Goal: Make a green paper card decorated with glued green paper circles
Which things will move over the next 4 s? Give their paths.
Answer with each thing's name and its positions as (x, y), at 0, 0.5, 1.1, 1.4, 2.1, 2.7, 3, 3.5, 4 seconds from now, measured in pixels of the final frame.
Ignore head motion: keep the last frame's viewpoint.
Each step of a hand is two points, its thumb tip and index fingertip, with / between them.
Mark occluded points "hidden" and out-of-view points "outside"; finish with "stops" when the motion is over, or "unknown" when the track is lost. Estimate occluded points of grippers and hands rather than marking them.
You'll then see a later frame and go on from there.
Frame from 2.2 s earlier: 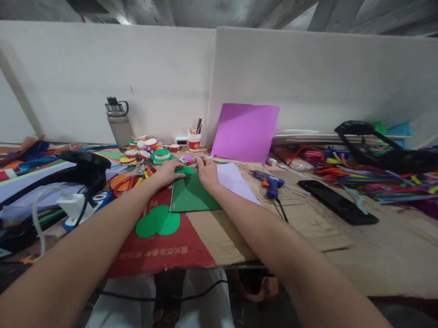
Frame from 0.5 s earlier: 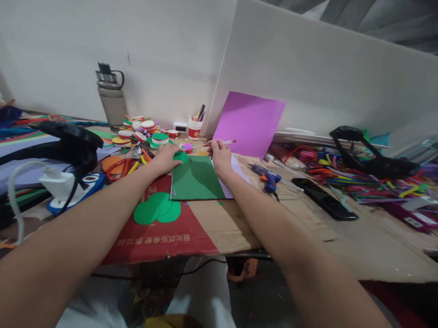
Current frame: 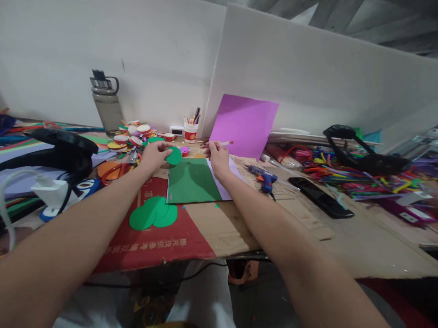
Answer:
white pen with red ends: (220, 145) (219, 142) (195, 146) (196, 147) (187, 193) (144, 206) (139, 209) (136, 203) (134, 200)
green paper circle: (173, 156) (180, 158) (183, 157) (185, 160) (199, 215) (196, 224) stops
left hand: (173, 151)/(174, 147) (182, 152)/(178, 150) (182, 151)/(180, 149) (185, 152)/(180, 157) (168, 141)/(172, 150) (153, 128)/(158, 136) (155, 131)/(159, 139) stops
right hand: (211, 142)/(206, 145) (214, 143)/(207, 146) (191, 153)/(197, 159) (191, 154)/(195, 160) (195, 207)/(195, 205) (146, 227)/(146, 210) (144, 226)/(144, 212) (138, 227)/(142, 206) (138, 224)/(143, 202)

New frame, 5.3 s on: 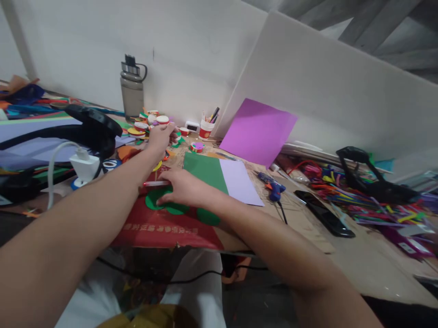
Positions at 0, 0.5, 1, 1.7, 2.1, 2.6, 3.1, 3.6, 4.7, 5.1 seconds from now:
white pen with red ends: (157, 183) (148, 185) (146, 181) (225, 150) (223, 153) (214, 166) (212, 169) (211, 170) (229, 155) (231, 153)
green paper circle: (209, 216) (209, 216) (209, 216) (209, 216) (209, 216) (209, 216) (209, 216) (209, 216) (210, 212) (216, 198)
green paper circle: (159, 196) (153, 196) (157, 197) (216, 160) (216, 166) (212, 181) (215, 185) (216, 185) (226, 170) (227, 167)
left hand: (173, 125)/(177, 132) (172, 123)/(175, 130) (172, 121)/(175, 128) (191, 136)/(189, 142) (198, 150)/(194, 153) (198, 151)/(195, 153) (198, 152)/(195, 154) (197, 151)/(195, 153) (203, 216)/(215, 206) (216, 193)/(217, 189)
right hand: (156, 203)/(160, 189) (153, 204)/(150, 185) (154, 194)/(159, 188) (218, 155)/(220, 160) (218, 161)/(218, 163) (211, 176)/(213, 176) (215, 182)/(215, 180) (215, 182)/(216, 179) (225, 164)/(228, 164) (227, 162)/(231, 163)

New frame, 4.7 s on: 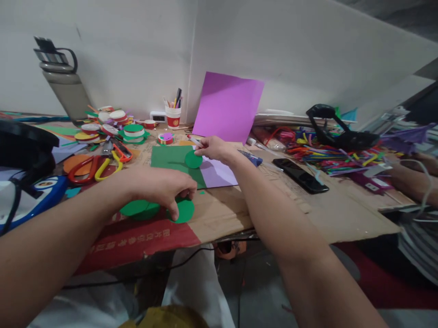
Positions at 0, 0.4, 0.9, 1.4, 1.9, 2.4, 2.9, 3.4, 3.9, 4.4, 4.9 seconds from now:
white pen with red ends: (197, 142) (198, 139) (203, 132) (202, 132) (188, 137) (190, 134) (199, 129) (208, 126) (206, 136) (206, 133) (186, 164)
green paper circle: (181, 210) (185, 193) (188, 178) stops
green paper circle: (194, 159) (195, 156) (198, 149) (195, 148) (177, 155) (171, 155) (162, 160) (128, 125) (153, 149) (159, 148) (154, 141)
left hand: (174, 217)/(188, 201) (184, 188)/(186, 183) (184, 174)/(183, 169) (177, 152)/(173, 153) (180, 142)/(176, 146) (176, 146)/(171, 149) (167, 154)/(162, 157) (122, 116)/(121, 118) (154, 144)/(153, 143) (158, 145)/(154, 147) (151, 140)/(149, 141)
right hand: (195, 153)/(199, 152) (197, 150)/(201, 150) (200, 142)/(205, 143) (198, 142)/(203, 143) (180, 151)/(186, 148) (180, 145)/(188, 148) (188, 134)/(190, 143) (197, 123)/(197, 137) (205, 119)/(194, 142) (202, 121)/(193, 140) (187, 186)/(181, 171)

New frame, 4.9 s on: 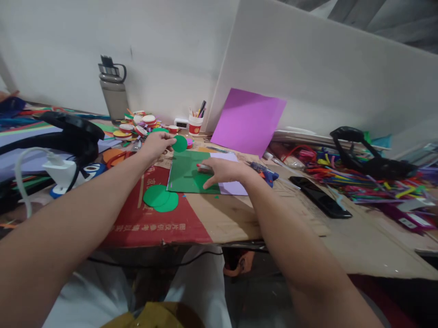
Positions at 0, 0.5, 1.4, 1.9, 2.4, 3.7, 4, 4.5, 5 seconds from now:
white pen with red ends: (205, 167) (202, 169) (212, 142) (223, 141) (233, 140) (230, 139) (226, 141) (232, 139) (235, 137)
green paper circle: (204, 181) (205, 182) (156, 197) stops
green paper circle: (179, 143) (178, 144) (181, 144) (203, 177) (202, 178) (203, 179) (204, 180) (203, 179) (200, 178)
left hand: (176, 142)/(175, 142) (176, 141)/(174, 142) (179, 141)/(177, 141) (201, 173)/(203, 171) (199, 179)/(202, 178) (205, 184)/(209, 183) (206, 185)/(207, 187) (201, 178)/(207, 179) (199, 175)/(202, 179)
right hand: (204, 187)/(199, 173) (203, 185)/(209, 177) (201, 139)/(201, 142) unknown

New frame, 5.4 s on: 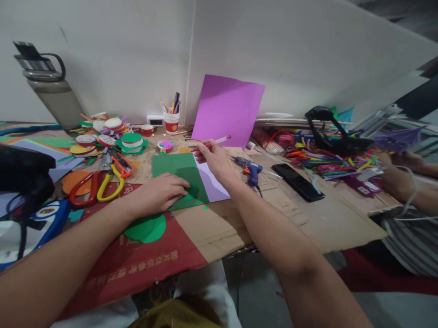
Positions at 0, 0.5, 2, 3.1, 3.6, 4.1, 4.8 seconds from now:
white pen with red ends: (216, 142) (240, 131) (217, 141) (210, 148) (201, 155) (208, 159) (204, 165)
right hand: (199, 140)/(199, 146) (234, 120)/(223, 131) (203, 138)/(201, 151) (193, 158)/(195, 165) (189, 164)/(193, 171) (195, 164)/(197, 172) (193, 172)/(195, 181)

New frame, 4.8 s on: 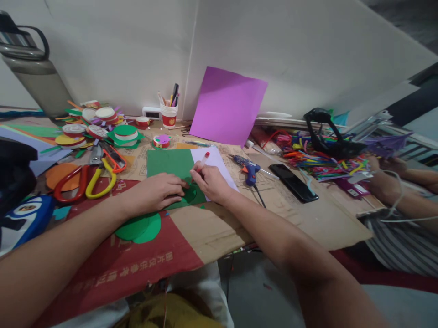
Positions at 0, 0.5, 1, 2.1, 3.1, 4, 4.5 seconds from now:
white pen with red ends: (202, 163) (201, 164) (201, 164) (200, 169) (207, 168) (205, 172) (204, 174)
right hand: (191, 170)/(193, 179) (190, 172)/(192, 179) (191, 173)/(194, 180) (192, 180)/(195, 187) (197, 176)/(199, 185) (194, 181)/(196, 188) (193, 183)/(197, 192)

